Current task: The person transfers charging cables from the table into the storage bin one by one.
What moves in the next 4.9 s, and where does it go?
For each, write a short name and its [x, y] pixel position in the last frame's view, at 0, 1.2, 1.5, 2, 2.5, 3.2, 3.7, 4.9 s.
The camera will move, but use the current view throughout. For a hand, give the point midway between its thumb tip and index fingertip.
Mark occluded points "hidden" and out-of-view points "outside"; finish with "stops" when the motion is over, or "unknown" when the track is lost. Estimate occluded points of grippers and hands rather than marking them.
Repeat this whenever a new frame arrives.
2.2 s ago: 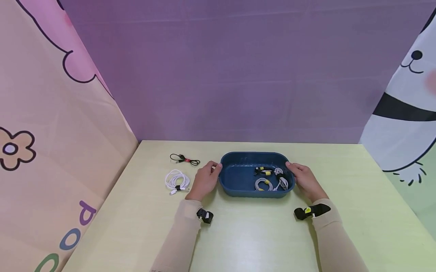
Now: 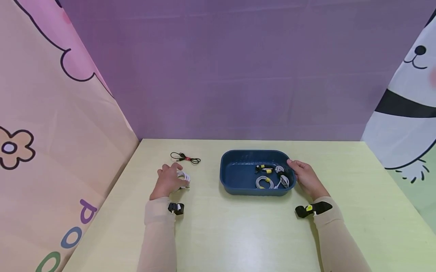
coiled white charging cable: [181, 179] [182, 179] [182, 179] [182, 177] [182, 176] [181, 172] [182, 169] [183, 166]
left hand: [180, 175] [181, 177] [181, 176] [182, 176] [182, 174] [181, 169] [181, 166] [182, 163]

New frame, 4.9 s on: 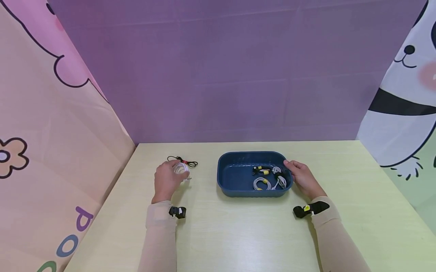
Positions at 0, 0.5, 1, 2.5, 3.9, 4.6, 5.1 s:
coiled white charging cable: [180, 169] [181, 167] [182, 166] [182, 163] [188, 161] [191, 160] [193, 160]
left hand: [179, 166] [180, 164] [182, 163] [181, 158] [187, 156] [190, 156] [192, 156]

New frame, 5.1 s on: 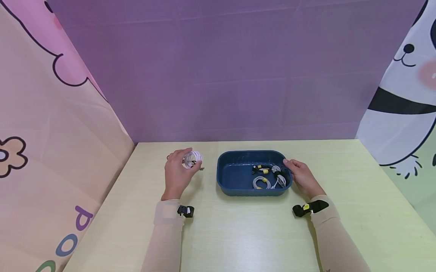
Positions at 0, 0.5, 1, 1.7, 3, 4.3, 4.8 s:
coiled white charging cable: [192, 159] [193, 160] [196, 159] [198, 160] [204, 161] [213, 164] [217, 164]
left hand: [191, 155] [193, 155] [195, 155] [197, 156] [204, 157] [212, 160] [215, 161]

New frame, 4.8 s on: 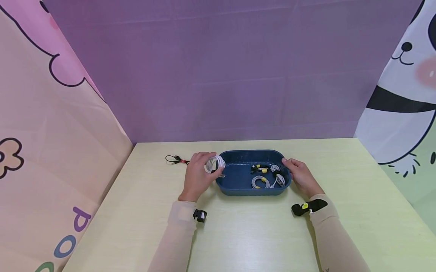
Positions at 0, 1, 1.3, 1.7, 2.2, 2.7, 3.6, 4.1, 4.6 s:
coiled white charging cable: [215, 164] [217, 164] [218, 164] [219, 164] [220, 164] [221, 164] [224, 166] [226, 165] [228, 166]
left hand: [214, 161] [216, 161] [216, 161] [217, 160] [218, 161] [219, 161] [223, 162] [224, 162] [227, 164]

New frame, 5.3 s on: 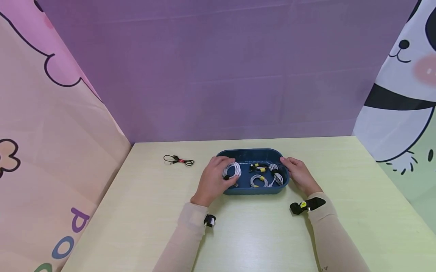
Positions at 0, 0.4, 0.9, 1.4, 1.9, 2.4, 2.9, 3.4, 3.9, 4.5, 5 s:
coiled white charging cable: [231, 171] [231, 172] [230, 174] [230, 174] [232, 176] [233, 178] stops
left hand: [231, 168] [229, 169] [229, 170] [230, 170] [231, 173] [232, 177] [233, 179] [233, 182] [235, 170] [197, 151] [180, 159]

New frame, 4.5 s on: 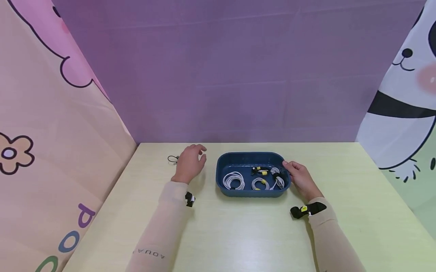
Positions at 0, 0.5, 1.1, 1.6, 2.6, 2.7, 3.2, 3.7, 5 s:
black cable with red tie: [178, 160] [178, 160] [187, 163] [186, 162] [183, 160] [182, 160] [183, 158] [189, 155] [192, 151]
left hand: [200, 152] [183, 159] [181, 163] [182, 163] [180, 160] [180, 160] [180, 157] [185, 155] [190, 151]

